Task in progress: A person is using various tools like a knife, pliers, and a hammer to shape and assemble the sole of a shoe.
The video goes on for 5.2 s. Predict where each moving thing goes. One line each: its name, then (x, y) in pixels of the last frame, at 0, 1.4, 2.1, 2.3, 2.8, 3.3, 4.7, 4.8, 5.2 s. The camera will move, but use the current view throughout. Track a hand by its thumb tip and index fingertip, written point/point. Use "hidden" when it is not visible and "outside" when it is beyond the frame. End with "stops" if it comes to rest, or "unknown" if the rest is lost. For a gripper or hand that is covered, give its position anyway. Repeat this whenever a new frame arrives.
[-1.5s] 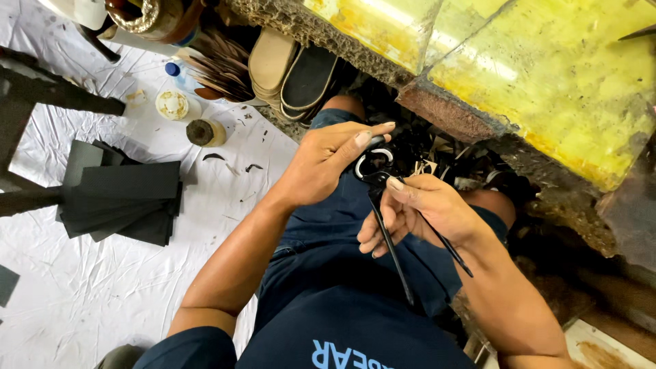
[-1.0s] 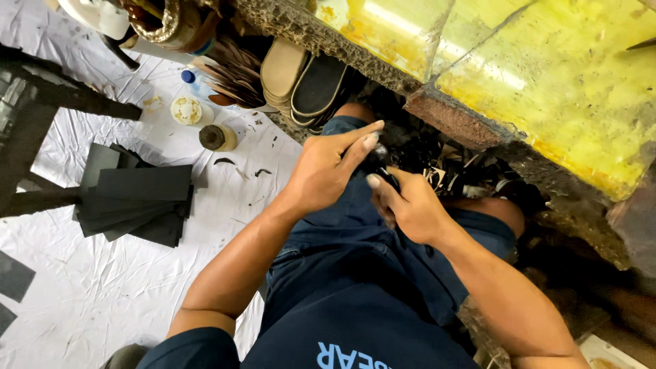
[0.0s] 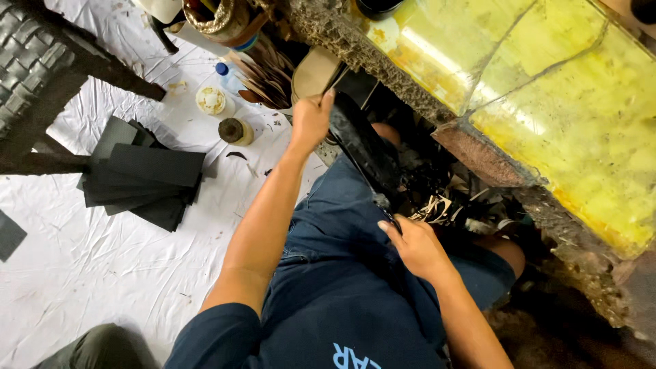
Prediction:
black metal pincers: (392, 217) (431, 206) (435, 215) (406, 194) (363, 157) (337, 210) (441, 198) (447, 202) (436, 197)
black perforated shoe sole: (361, 138) (403, 172) (416, 178) (391, 162) (361, 146) (338, 113) (420, 159) stops
left hand: (331, 95)/(324, 118) (412, 151)/(423, 149) (420, 178)/(423, 169) (408, 146)/(408, 143) (361, 109)/(359, 124) (287, 76)/(289, 91) (411, 152)/(431, 138) (417, 158)/(435, 144) (415, 162)/(432, 145)
right hand: (382, 225)/(397, 237) (426, 199)/(407, 231) (417, 207)/(418, 242) (388, 182)/(391, 215) (356, 163)/(364, 175) (339, 217)/(352, 224) (436, 187)/(417, 221) (442, 191)/(423, 224) (425, 189)/(426, 227)

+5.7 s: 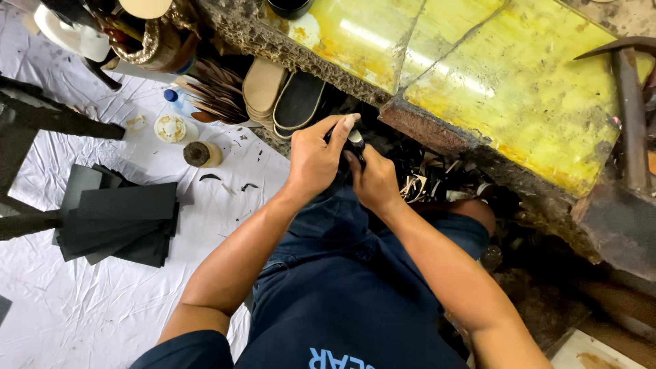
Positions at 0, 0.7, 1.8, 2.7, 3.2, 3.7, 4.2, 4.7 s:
black metal pincers: (356, 152) (367, 177) (596, 147) stops
black perforated shoe sole: (341, 144) (330, 144) (408, 155) (410, 156) (401, 159) (408, 155) (458, 34) (450, 34)
cobbler's hammer: (628, 94) (628, 94) (636, 55) (538, 78) (469, 71) (529, 99) (639, 160) (567, 106)
left hand: (349, 118)/(359, 118) (326, 103)/(337, 128) (406, 131)/(403, 133) (409, 129)/(400, 116) (408, 124)/(401, 112) (404, 129)/(405, 120) (454, 45)/(446, 21) (442, 27)/(440, 13)
right hand: (349, 152)/(351, 157) (365, 181)/(382, 190) (619, 68)/(641, 53) (519, 87)/(514, 101) (446, 91)/(462, 100) (501, 111)/(506, 123) (617, 150)/(602, 148) (532, 105)/(536, 113)

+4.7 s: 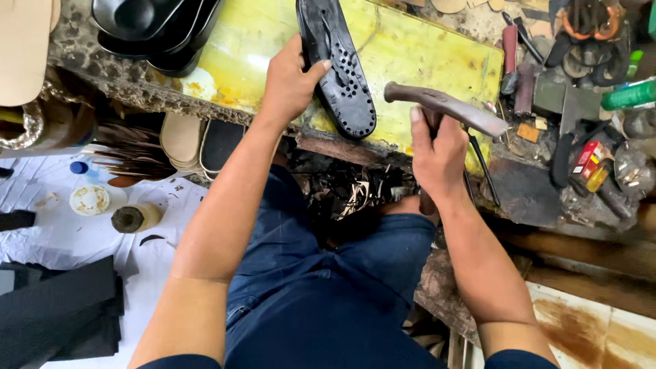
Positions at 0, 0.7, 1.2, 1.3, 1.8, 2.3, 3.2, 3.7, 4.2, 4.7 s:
black metal pincers: (476, 156) (476, 156) (476, 156) (476, 156) (476, 156) (476, 156) (476, 156) (476, 156) (476, 156) (480, 91)
black perforated shoe sole: (336, 64) (333, 59) (337, 58) (336, 58) (344, 98) (331, 149) outside hidden hidden hidden
cobbler's hammer: (435, 115) (376, 118) (404, 94) (413, 112) (498, 137) (510, 162) (510, 162) (510, 162) (510, 162) (511, 139)
black perforated shoe sole: (138, 15) (138, 15) (138, 15) (138, 15) (138, 15) (138, 15) (138, 15) (138, 15) outside (161, 74)
left hand: (328, 60)/(323, 47) (328, 60)/(322, 48) (328, 59)/(324, 49) (327, 57)/(323, 44) (330, 98)/(329, 93) (318, 131)/(321, 126) (273, 124)/(267, 89) (171, 45)/outside outside (132, 75)/(153, 56)
right hand: (416, 114)/(422, 119) (359, 124)/(360, 108) (389, 99)/(400, 111) (395, 115)/(407, 134) (487, 139)/(498, 131) (354, 181)/(353, 185) outside (465, 119)/(478, 103) (465, 140)/(495, 114) (463, 106)/(483, 77)

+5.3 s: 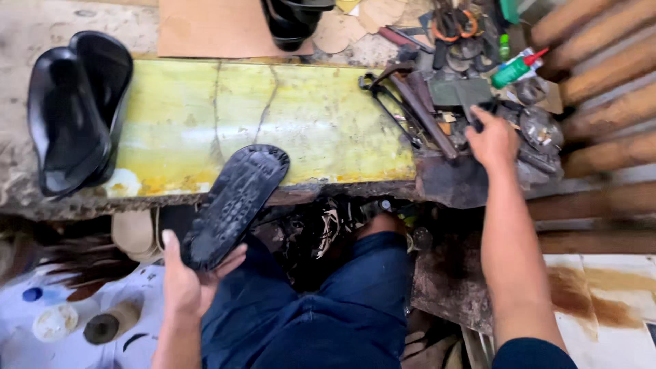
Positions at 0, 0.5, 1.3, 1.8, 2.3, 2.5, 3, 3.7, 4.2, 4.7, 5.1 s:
black perforated shoe sole: (236, 207) (237, 200) (238, 207) (241, 203) (244, 178) (247, 176) (239, 174) (239, 174) (239, 174) (230, 167) (229, 138)
wide-bladed knife with black handle: (476, 113) (480, 106) (481, 111) (505, 179) (472, 228) (524, 205) (443, 217) (338, 193) (365, 140) (336, 130) (440, 154)
left hand: (166, 234)/(221, 226) (195, 248)/(198, 224) (198, 251)/(201, 229) (216, 250)/(208, 237) (210, 216)/(209, 202) (216, 218)/(177, 192) (192, 245)/(157, 228) (344, 265)/(344, 265) (292, 271)/(308, 268) (201, 199)/(176, 191) (189, 100)/(178, 84)
right hand: (470, 128)/(473, 108) (474, 105)/(470, 104) (472, 125)/(481, 104) (510, 179)/(498, 170) (471, 227)/(461, 223) (514, 222)/(530, 202) (442, 221)/(427, 225) (351, 206)/(362, 176) (340, 130)/(322, 142) (294, 144)/(290, 143) (391, 149)/(387, 149)

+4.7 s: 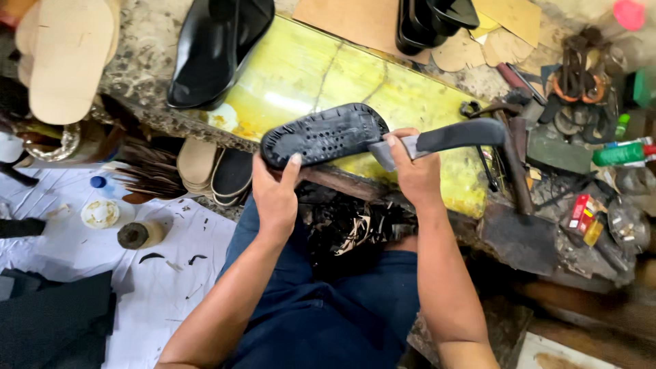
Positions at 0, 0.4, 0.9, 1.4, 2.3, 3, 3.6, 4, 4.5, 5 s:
black perforated shoe sole: (324, 137) (334, 111) (341, 118) (342, 119) (351, 97) (324, 105) (292, 148) (291, 154) (290, 170) (314, 171)
wide-bladed knife with black handle: (436, 141) (542, 203) (426, 104) (426, 111) (444, 95) (441, 153) (429, 123) (434, 142) (439, 168) (451, 130)
left hand: (294, 155)/(271, 140) (322, 64)/(316, 46) (351, 81)/(340, 61) (352, 83)/(342, 62) (335, 51)/(319, 33) (303, 70)/(277, 57) (271, 145)/(235, 118) (271, 149)/(231, 128) (252, 171)/(216, 163) (276, 189)/(266, 173)
right hand: (391, 139)/(386, 137) (494, 179)/(486, 178) (382, 114)/(377, 120) (377, 129)/(377, 137) (396, 111)/(397, 114) (394, 146)/(393, 148) (378, 137)/(377, 143) (384, 150)/(382, 153) (385, 165)/(380, 168) (397, 137)/(400, 142)

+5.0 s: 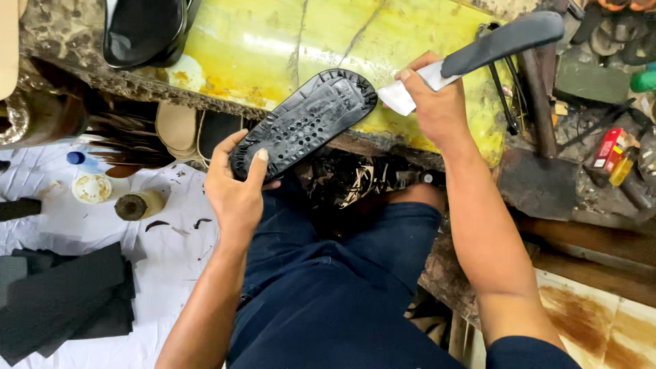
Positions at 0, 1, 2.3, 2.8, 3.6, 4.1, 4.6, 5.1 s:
black perforated shoe sole: (303, 125) (342, 172) (360, 62) (364, 28) (370, 33) (365, 33) (362, 40) (342, 29)
wide-bladed knife with black handle: (466, 59) (452, 124) (523, 164) (500, 90) (481, 30) (480, 72) (471, 111) (486, 66)
left hand: (261, 152)/(247, 133) (353, 227)/(336, 204) (343, 74)/(347, 88) (348, 4)/outside (355, 5)/outside (348, 6)/outside (346, 10)/outside (312, 13)/outside
right hand: (399, 74)/(403, 79) (386, 120)/(386, 126) (493, 138)/(490, 140) (437, 80)/(434, 82) (408, 53)/(412, 61) (416, 71)/(419, 78) (412, 95)/(415, 103) (419, 68)/(423, 75)

